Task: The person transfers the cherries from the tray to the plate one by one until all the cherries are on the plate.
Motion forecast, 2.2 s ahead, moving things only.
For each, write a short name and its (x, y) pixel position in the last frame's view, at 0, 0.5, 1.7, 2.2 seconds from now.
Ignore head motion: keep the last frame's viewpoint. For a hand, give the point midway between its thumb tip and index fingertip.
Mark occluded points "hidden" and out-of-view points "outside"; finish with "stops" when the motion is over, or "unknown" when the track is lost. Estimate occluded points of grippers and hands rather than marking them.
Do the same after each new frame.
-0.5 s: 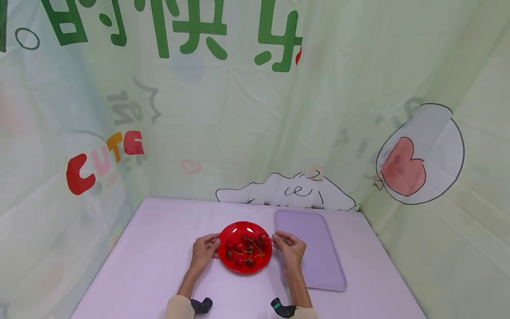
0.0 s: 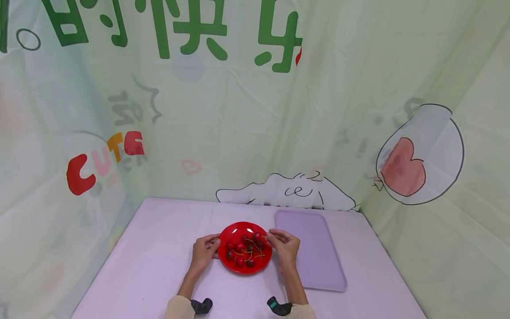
red cherry with stem: (257, 237) (251, 234) (239, 235) hidden
right hand: (281, 230) (275, 229) (257, 228) unknown

